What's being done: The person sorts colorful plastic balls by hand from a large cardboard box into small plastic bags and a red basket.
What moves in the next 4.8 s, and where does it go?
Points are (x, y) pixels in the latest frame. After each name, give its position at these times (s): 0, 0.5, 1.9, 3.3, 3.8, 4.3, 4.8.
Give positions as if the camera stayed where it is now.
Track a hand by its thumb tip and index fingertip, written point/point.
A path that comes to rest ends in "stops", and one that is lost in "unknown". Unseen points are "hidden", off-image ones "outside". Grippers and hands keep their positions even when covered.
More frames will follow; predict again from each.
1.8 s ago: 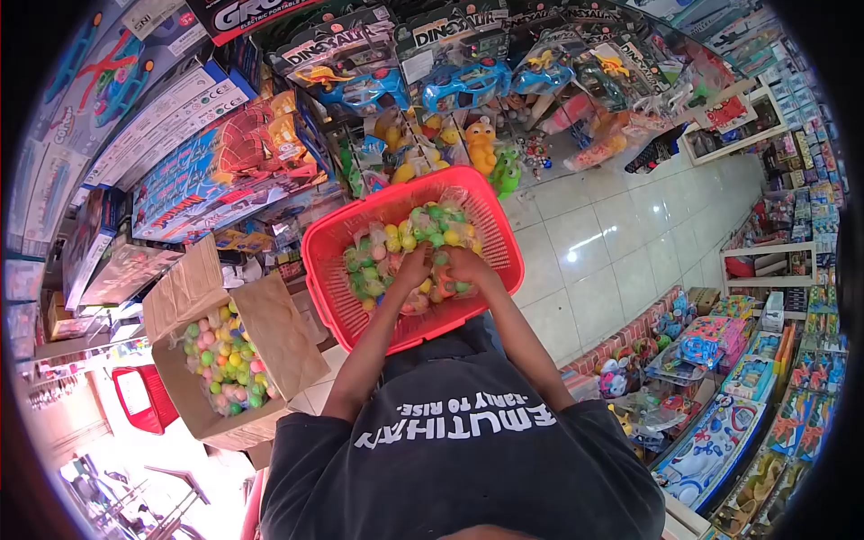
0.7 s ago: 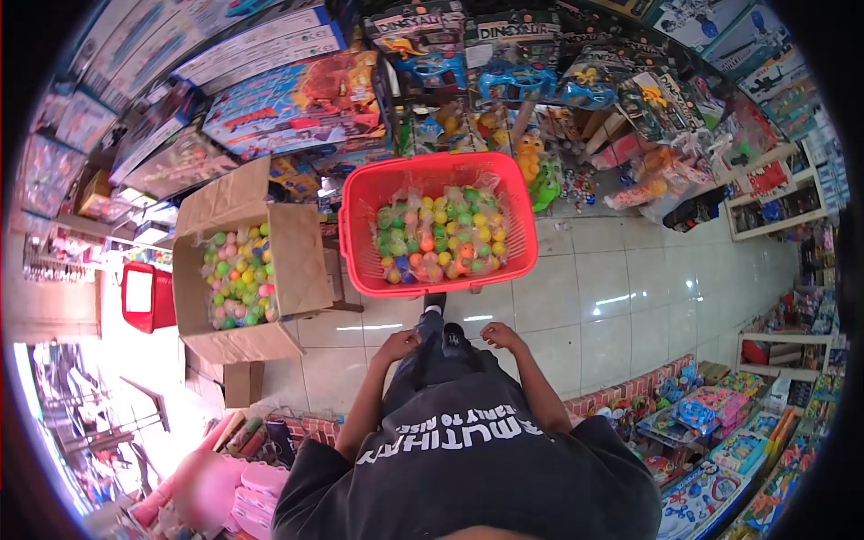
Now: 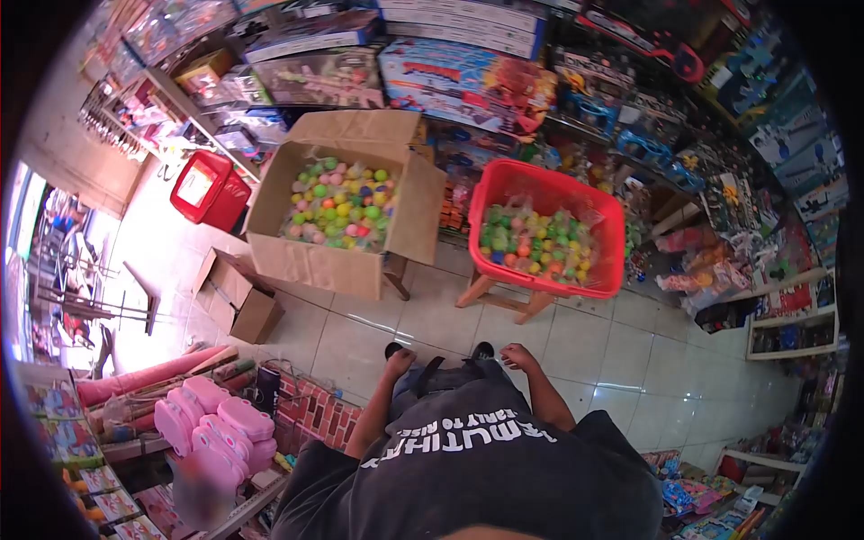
bagged pair of pink balls: hidden hidden hidden (264, 202) (262, 202) (276, 210) (310, 236)
bagged pair of green balls: hidden hidden hidden hidden (305, 236) (307, 223) (335, 219)
left hand: (414, 355)/(412, 354) (338, 342)/(340, 342) (287, 211)/(292, 192) (266, 197)/(260, 194) (264, 197)/(260, 194) (279, 210)/(282, 203) (320, 219)/(328, 220)
right hand: (498, 350)/(500, 354) (379, 323)/(383, 325) (308, 218)/(315, 215) (299, 249)/(304, 241) (307, 241)/(315, 229) (305, 221)/(317, 215) (334, 222)/(347, 222)

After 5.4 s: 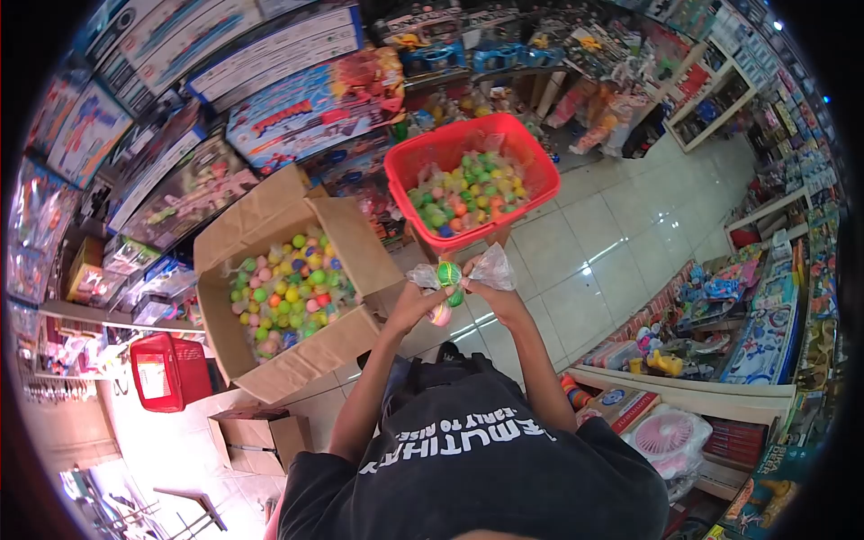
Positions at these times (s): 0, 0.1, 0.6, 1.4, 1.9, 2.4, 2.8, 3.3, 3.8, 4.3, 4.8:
bagged pair of pink balls: (439, 306) (458, 300) (493, 242) (459, 184) (465, 192) (474, 194) stops
bagged pair of green balls: (452, 282) (472, 276) (510, 223) (480, 207) hidden hidden hidden hidden hidden hidden hidden
left hand: (452, 287)/(447, 279) (471, 280)/(466, 272) (507, 228)/(502, 221) (457, 174)/(454, 173) (466, 185)/(463, 184) (478, 181)/(475, 183) (477, 203)/(477, 192) (471, 197)/(468, 187) (481, 199)/(472, 187) stops
right hand: (464, 284)/(471, 271) (484, 279)/(490, 267) (519, 226)/(521, 224) (490, 212)/(486, 207) (494, 228)/(491, 222) stops

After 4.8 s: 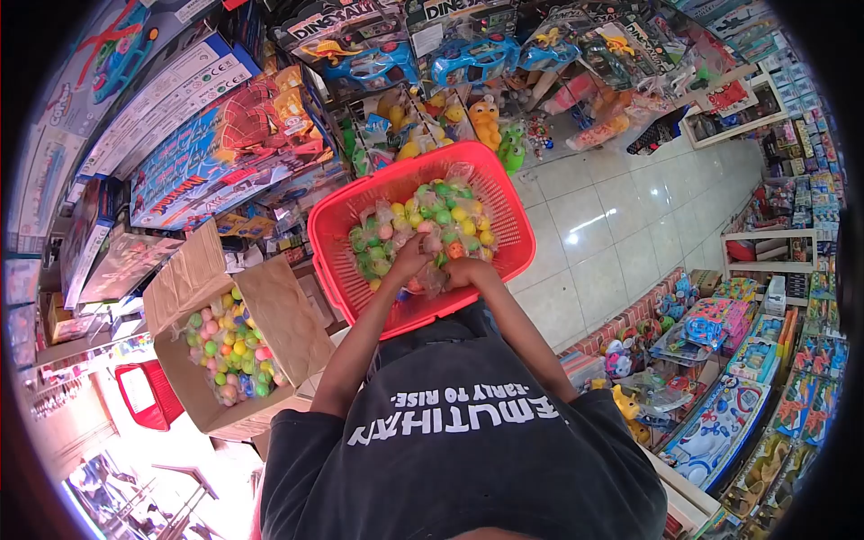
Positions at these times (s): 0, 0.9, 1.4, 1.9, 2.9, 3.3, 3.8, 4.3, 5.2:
left hand: (433, 258)/(429, 231) (415, 266)/(414, 257) (439, 342)/(447, 338) (417, 375)/(412, 373) (329, 442)/(329, 435) (230, 452)/(228, 444) (220, 388)/(213, 379) (227, 381)/(218, 370) (227, 378)/(218, 365)
right hand: (446, 294)/(447, 278) (462, 267)/(459, 257) (489, 325)/(484, 326) (476, 332)/(478, 331) (332, 423)/(335, 417) (231, 420)/(233, 417) (232, 382)/(229, 369) (236, 359)/(224, 356) (227, 346)/(214, 334)

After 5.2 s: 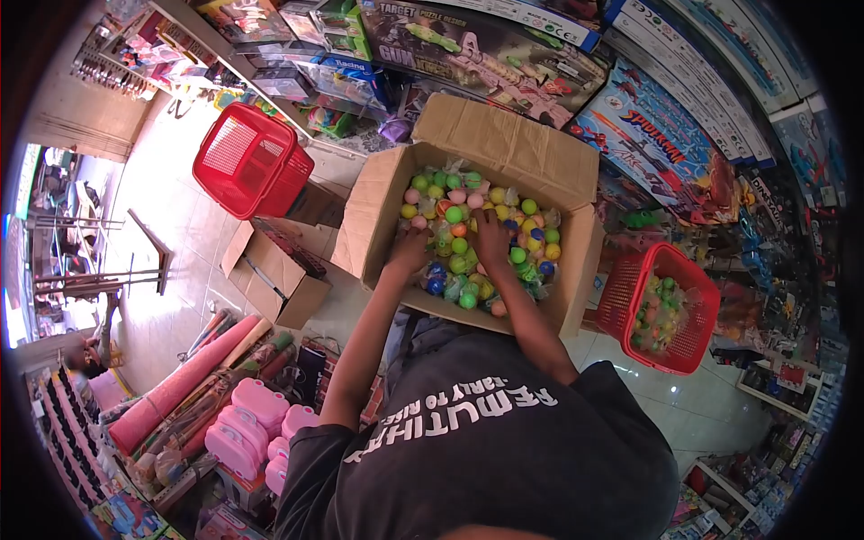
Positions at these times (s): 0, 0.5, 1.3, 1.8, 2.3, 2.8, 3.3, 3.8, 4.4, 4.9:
bagged pair of yellow balls: hidden hidden (427, 215) (434, 219) (499, 288) (598, 365) (637, 394) (673, 343) (661, 287) (648, 296)
bagged pair of green balls: hidden hidden (458, 185) (479, 239) (523, 304) (613, 377) (646, 407) (690, 362) (687, 296) (683, 294)
left hand: (432, 255)/(431, 234) (451, 250)/(448, 222) (433, 225)/(421, 207) (436, 226)/(439, 224) (500, 284)/(510, 282) (604, 369)/(608, 358) (643, 397)/(643, 389) (679, 340)/(673, 341) (669, 289)/(659, 286) (654, 296)/(646, 294)
right hand: (474, 233)/(479, 212) (487, 232)/(492, 220) (462, 200)/(468, 184) (478, 252)/(483, 245) (524, 314)/(535, 311) (611, 379)/(626, 365) (641, 408)/(647, 396) (684, 366)/(684, 362) (669, 292)/(674, 284) (665, 295)/(670, 291)

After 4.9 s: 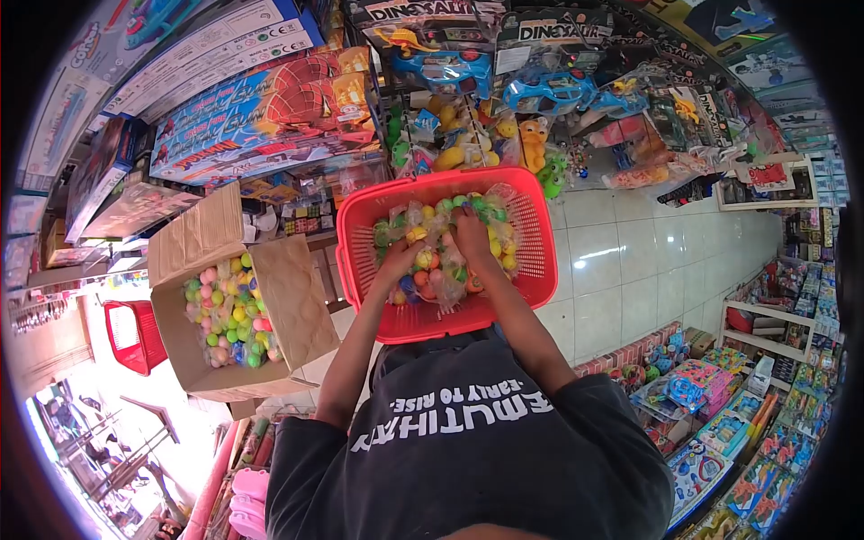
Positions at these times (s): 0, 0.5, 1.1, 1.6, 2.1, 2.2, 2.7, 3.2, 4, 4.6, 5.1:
bagged pair of yellow balls: (420, 246) (438, 260) (446, 272) (447, 271) (446, 275) hidden hidden hidden hidden hidden hidden
left hand: (422, 242)/(423, 241) (442, 271)/(432, 261) (442, 284)/(434, 263) (439, 285)/(437, 258) (440, 297)/(436, 267) (439, 298)/(433, 271) (444, 365)/(447, 361) (401, 389)/(398, 388) (298, 427)/(299, 420) (211, 364)/(211, 356) (243, 332)/(244, 321)
right hand: (453, 224)/(457, 215) (460, 244)/(457, 223) (463, 293)/(456, 276) (466, 302)/(463, 287) (468, 301)/(461, 281) (473, 298)/(467, 278) (492, 359)/(485, 356) (461, 350)/(463, 346) (311, 417)/(315, 415) (255, 344)/(253, 326) (281, 323)/(279, 308)

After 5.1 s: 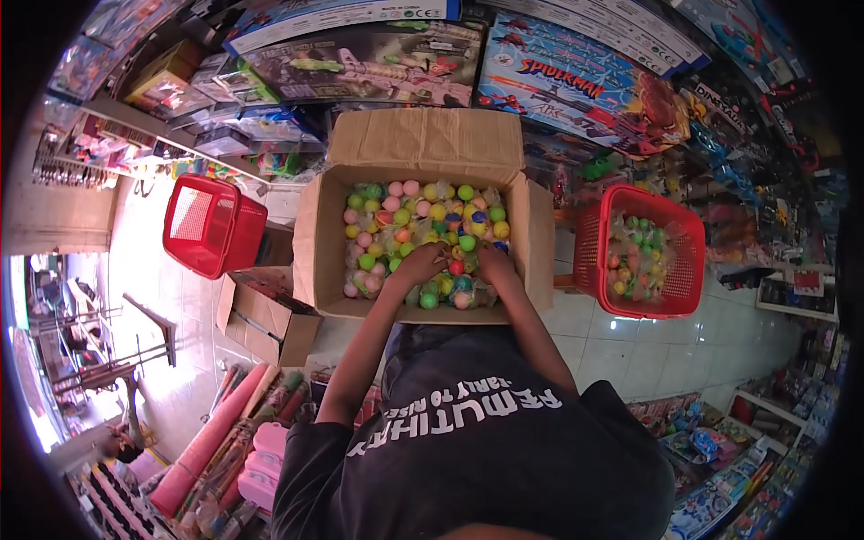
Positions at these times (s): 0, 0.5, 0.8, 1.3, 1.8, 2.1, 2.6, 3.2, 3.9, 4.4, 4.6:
bagged pair of green balls: hidden hidden (442, 243) (421, 230) (432, 234) (436, 239) (430, 241) (483, 296) (603, 353) (634, 323) (641, 287)
bagged pair of pink balls: hidden hidden hidden hidden hidden (493, 213) (477, 241) (506, 305) (623, 359) (662, 347) (675, 309)
left hand: (448, 263)/(447, 252) (448, 265)/(450, 248) (451, 261)/(446, 233) (428, 240)/(416, 218) (438, 245)/(429, 221) (443, 250)/(435, 226) (432, 240)/(435, 229) (484, 294)/(498, 292) (608, 343)/(616, 341) (639, 311)/(640, 314) (645, 275)/(647, 277)
right hand: (480, 269)/(481, 254) (478, 260)/(480, 247) (451, 250)/(455, 242) (488, 227)/(491, 222) (489, 234)/(487, 228) (488, 235)/(487, 222) (478, 247)/(487, 232) (523, 288)/(527, 286) (628, 367)/(633, 361) (665, 352)/(668, 351) (679, 313)/(682, 313)

